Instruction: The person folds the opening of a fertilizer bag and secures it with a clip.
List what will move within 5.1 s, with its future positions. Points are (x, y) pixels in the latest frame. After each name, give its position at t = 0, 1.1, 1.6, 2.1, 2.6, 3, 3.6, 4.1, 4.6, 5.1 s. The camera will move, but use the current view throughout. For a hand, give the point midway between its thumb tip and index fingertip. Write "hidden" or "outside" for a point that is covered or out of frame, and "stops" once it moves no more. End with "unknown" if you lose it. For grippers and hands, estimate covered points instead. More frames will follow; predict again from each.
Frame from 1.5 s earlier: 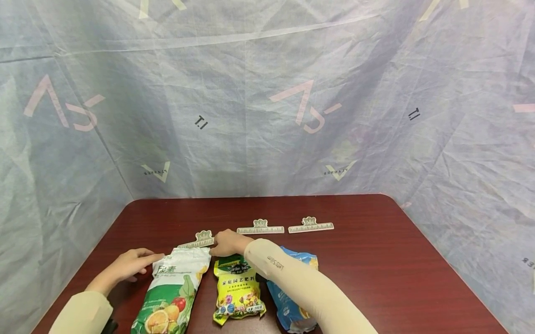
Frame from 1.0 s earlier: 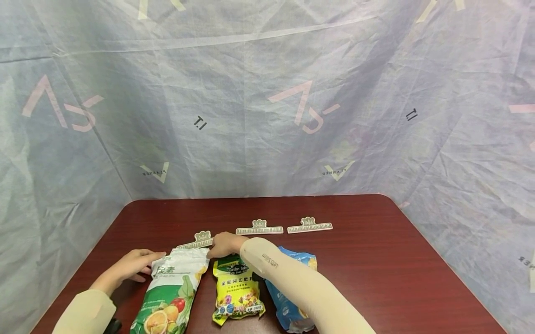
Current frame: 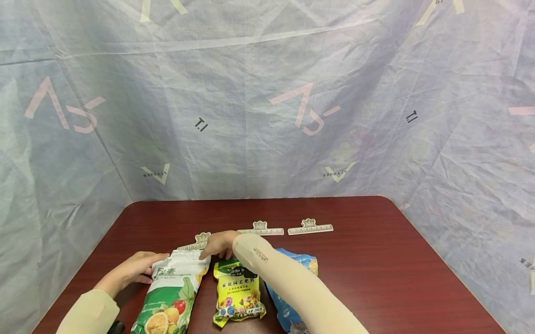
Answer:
green and white fertilizer bag: (171, 293) (170, 293) (170, 293) (169, 293) (169, 292) (170, 292) (170, 290) (171, 288) (171, 286) (172, 282)
left hand: (163, 257) (163, 266) (163, 264) (162, 263) (161, 261) (161, 259) (157, 254) (156, 250) (154, 247) (153, 244)

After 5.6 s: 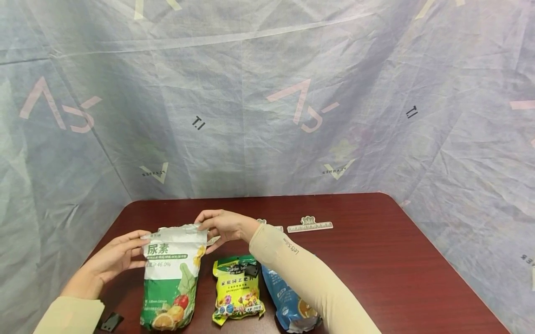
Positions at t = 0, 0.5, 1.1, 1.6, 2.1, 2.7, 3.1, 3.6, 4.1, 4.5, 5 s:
green and white fertilizer bag: (172, 278) (173, 275) (175, 272) (176, 269) (177, 266) (179, 262) (179, 259) (180, 256) stops
left hand: (150, 240) (148, 238) (147, 236) (148, 234) (149, 234) stops
right hand: (195, 229) (195, 226) (194, 223) (195, 221) (196, 220) (195, 219) (195, 216) stops

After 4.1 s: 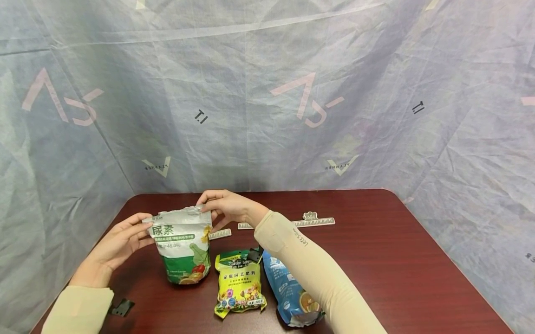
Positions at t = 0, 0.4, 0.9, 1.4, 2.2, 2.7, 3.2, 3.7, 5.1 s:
right hand: (198, 209) (199, 210) (199, 209) (196, 204) (183, 230) stops

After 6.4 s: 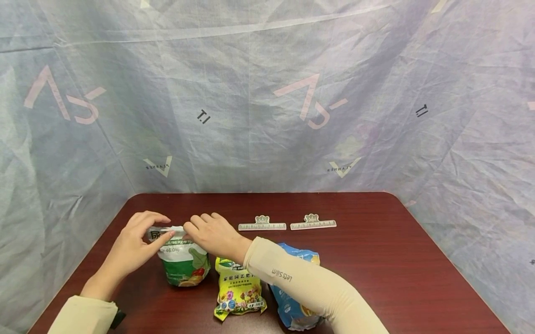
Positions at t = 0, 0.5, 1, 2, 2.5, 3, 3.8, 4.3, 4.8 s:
left hand: (171, 230) (176, 232) (176, 233) (172, 235) (169, 237) (164, 237) stops

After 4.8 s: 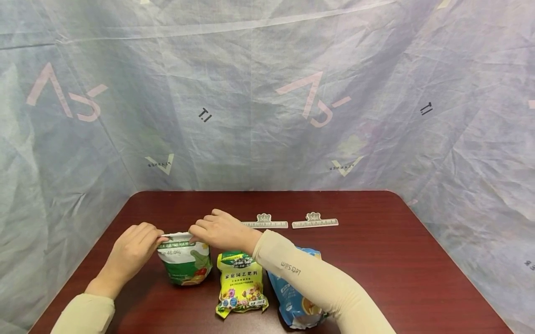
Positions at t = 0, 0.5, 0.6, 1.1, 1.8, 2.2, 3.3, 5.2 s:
right hand: (194, 240) (192, 239) (192, 237) (197, 221) (204, 219) (206, 219) (208, 228) unknown

